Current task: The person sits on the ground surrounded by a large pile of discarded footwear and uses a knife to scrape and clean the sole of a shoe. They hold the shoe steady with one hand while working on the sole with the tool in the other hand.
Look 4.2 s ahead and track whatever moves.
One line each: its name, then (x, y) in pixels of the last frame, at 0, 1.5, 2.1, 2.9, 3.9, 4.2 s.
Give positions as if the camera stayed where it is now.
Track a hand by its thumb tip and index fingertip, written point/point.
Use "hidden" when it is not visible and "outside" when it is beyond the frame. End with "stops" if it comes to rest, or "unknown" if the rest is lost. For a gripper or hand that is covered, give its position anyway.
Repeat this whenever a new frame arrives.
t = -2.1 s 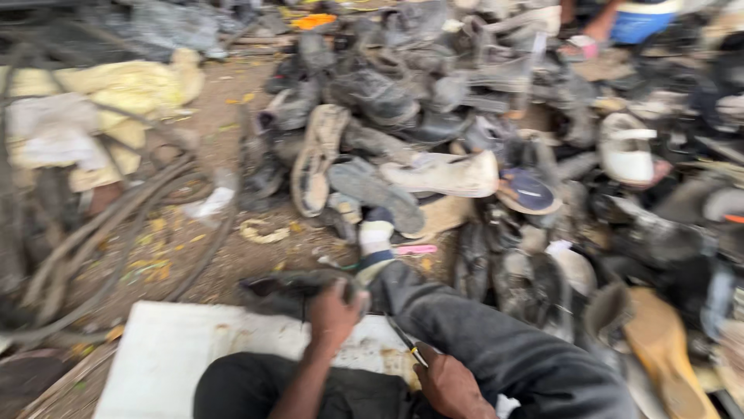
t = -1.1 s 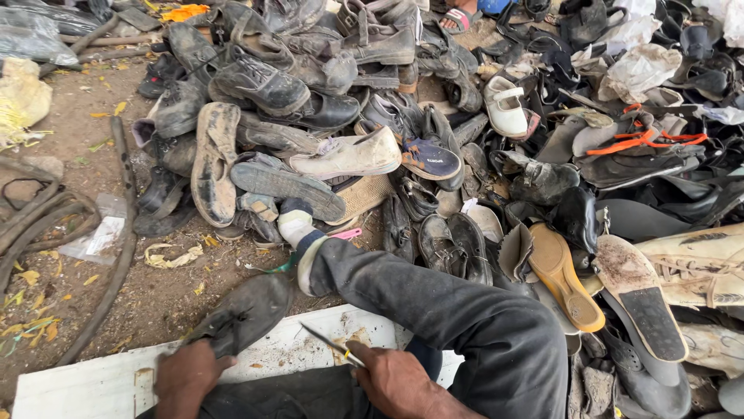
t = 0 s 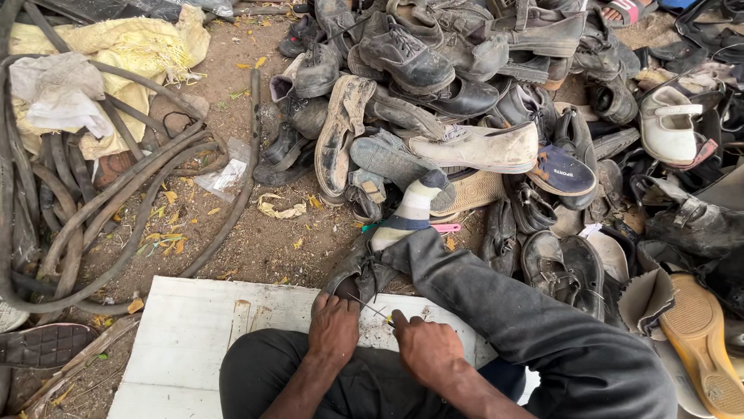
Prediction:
dusty black lace-up shoe: (355, 275) (355, 277) (356, 282) (367, 286) (393, 305) (396, 301)
knife with yellow band: (379, 314) (358, 308) (368, 344) (377, 359) (398, 391) (391, 380)
left hand: (353, 313)/(353, 311) (355, 316)/(350, 314) (357, 309)/(350, 308) (370, 316)/(367, 316) (394, 327)/(402, 322) (402, 329)/(408, 325)
right hand: (403, 333)/(403, 323) (380, 342)/(381, 330) (371, 353)/(371, 358) (377, 369)/(378, 375) (394, 394)/(396, 393) (384, 390)/(387, 396)

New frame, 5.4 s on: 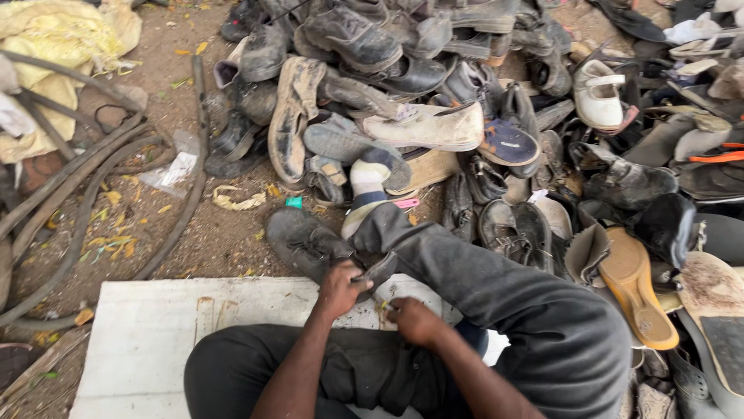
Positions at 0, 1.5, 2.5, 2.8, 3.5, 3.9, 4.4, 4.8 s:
dusty black lace-up shoe: (320, 248) (312, 246) (289, 297) (296, 291) (295, 289) (287, 287) (312, 278) (315, 272)
knife with yellow band: (386, 306) (356, 310) (378, 288) (372, 288) (360, 293) (348, 311) (355, 326) (380, 298)
left hand: (373, 283)/(362, 274) (334, 255)/(333, 258) (359, 280)/(353, 277) (365, 272)/(356, 273) (355, 267)/(352, 266) (334, 263)/(335, 266) (337, 296)/(331, 291) (359, 263)/(350, 263)
right hand: (387, 315)/(390, 315) (354, 321)/(360, 316) (378, 300)/(384, 298) (373, 300)/(376, 301) (362, 313)/(369, 311) (352, 334)/(358, 336) (360, 343)/(363, 341) (377, 317)/(382, 314)

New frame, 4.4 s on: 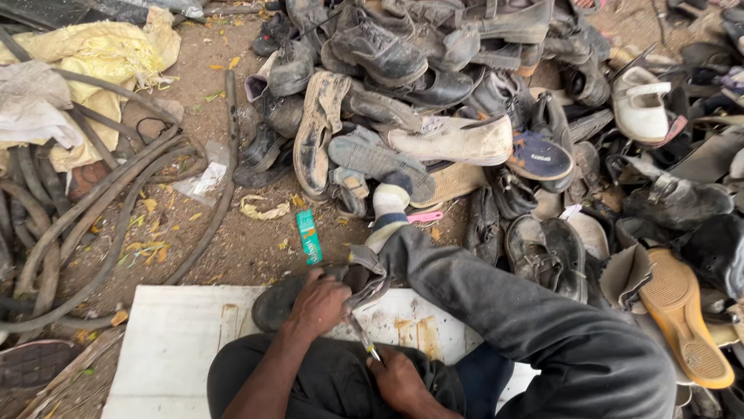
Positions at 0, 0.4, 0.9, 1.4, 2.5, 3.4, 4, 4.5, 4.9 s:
dusty black lace-up shoe: (325, 289) (328, 283) (325, 283) (326, 281) (339, 278) (334, 271) (343, 261) (343, 275) (351, 277)
knife with yellow band: (365, 340) (392, 313) (377, 292) (375, 312) (369, 344) (363, 326) (369, 299) (374, 305) (372, 313)
left hand: (349, 308)/(343, 303) (372, 277)/(363, 275) (366, 272)/(361, 275) (355, 272)/(356, 274) (326, 269)/(329, 262) (358, 298)/(332, 303) (361, 274)/(342, 288) (361, 289)/(344, 309) (357, 288)/(350, 302)
right hand: (370, 357)/(373, 355) (388, 332)/(394, 329) (380, 314)/(386, 308) (380, 323)/(387, 315) (362, 341)/(363, 327) (366, 342)/(375, 339) (372, 318)/(378, 317) (376, 315)/(381, 312) (376, 328)/(383, 325)

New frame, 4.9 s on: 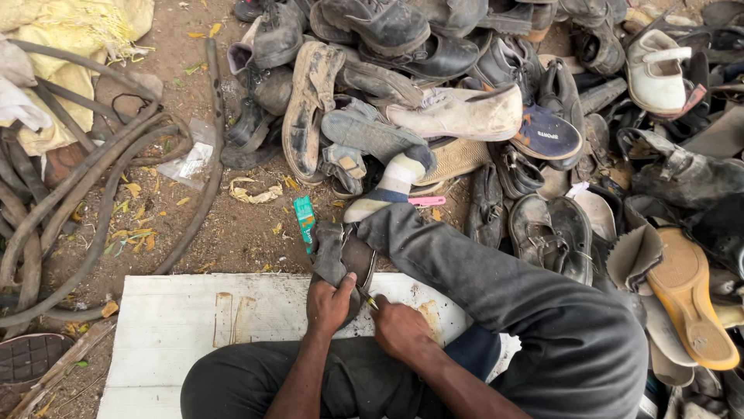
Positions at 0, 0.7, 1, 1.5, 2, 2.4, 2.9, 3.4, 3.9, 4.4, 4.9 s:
dusty black lace-up shoe: (346, 262) (348, 268) (348, 272) (361, 273) (370, 280) (372, 282) (376, 273) (372, 277) (376, 284) stops
knife with yellow band: (370, 300) (368, 322) (373, 341) (387, 324) (398, 340) (408, 343) (397, 335) (397, 329) (397, 346) (386, 349) (372, 339)
left hand: (353, 274)/(346, 287) (341, 273)/(335, 292) (340, 275)/(341, 288) (354, 282)/(356, 292) (360, 284)/(361, 288) (370, 295)/(328, 268) (378, 312)/(373, 310) (391, 306)/(376, 304) (392, 303)/(381, 304) (385, 299)/(377, 300) (381, 299)/(373, 300)
right hand: (375, 316)/(382, 311) (373, 344)/(378, 350) (374, 350)/(381, 348) (386, 348)/(399, 345) (396, 358)/(409, 341) (412, 356)/(416, 346) (400, 350)/(399, 318) (397, 351)/(401, 328) (398, 361)/(403, 327) (381, 365)/(392, 336) (373, 362)/(386, 331)

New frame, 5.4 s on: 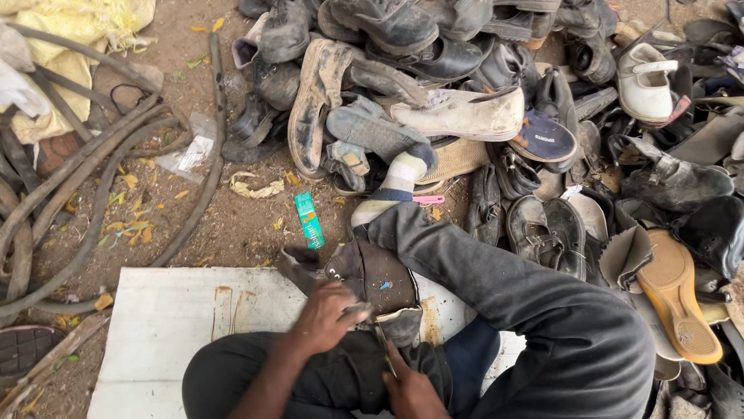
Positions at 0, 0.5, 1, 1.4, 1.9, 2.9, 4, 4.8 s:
dusty black lace-up shoe: (381, 285) (366, 290) (365, 300) (363, 298) (366, 297) (369, 285) (378, 285) (380, 286)
knife with yellow band: (385, 351) (378, 274) (335, 232) (347, 238) (353, 242) (364, 319) (346, 316) (374, 322)
left hand: (363, 315)/(352, 314) (354, 257)/(329, 242) (342, 244)/(337, 253) (344, 244)/(340, 252) (342, 248)/(337, 254) (315, 257)/(312, 264) (363, 364)/(356, 368) (367, 379)/(361, 386)
right hand: (384, 374)/(388, 337) (391, 303)/(391, 272) (357, 256)/(349, 231) (374, 274)/(359, 251) (379, 287)/(366, 259) (391, 332)/(382, 310) (384, 338)/(362, 319) (415, 346)/(384, 315)

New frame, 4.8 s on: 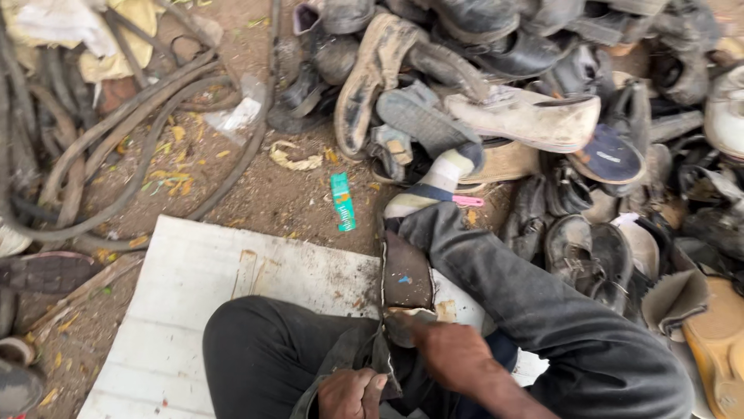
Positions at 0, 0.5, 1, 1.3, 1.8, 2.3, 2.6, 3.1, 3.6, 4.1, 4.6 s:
knife with yellow band: (395, 319) (370, 309) (407, 321) (406, 317) (457, 296) (458, 308) (457, 309) (436, 308) (435, 316) (425, 314) (411, 346)
left hand: (379, 373)/(371, 379) (383, 380)/(374, 384) (259, 334)/(267, 337) (461, 231)/(448, 198) (428, 318)/(415, 299) (424, 341)/(420, 320) (433, 338)/(422, 319) (434, 321)/(428, 321) (430, 312)/(425, 311) (425, 314)/(425, 315) (382, 302)/(389, 300)
right hand: (432, 352)/(406, 314) (416, 347)/(393, 310) (434, 365)/(424, 324) (423, 357)/(421, 320) (464, 333)/(467, 299) (466, 340)/(471, 303) (465, 343)/(470, 304) (450, 340)/(451, 318) (447, 355)/(449, 335) (432, 365)/(441, 340) (413, 376)/(417, 347)

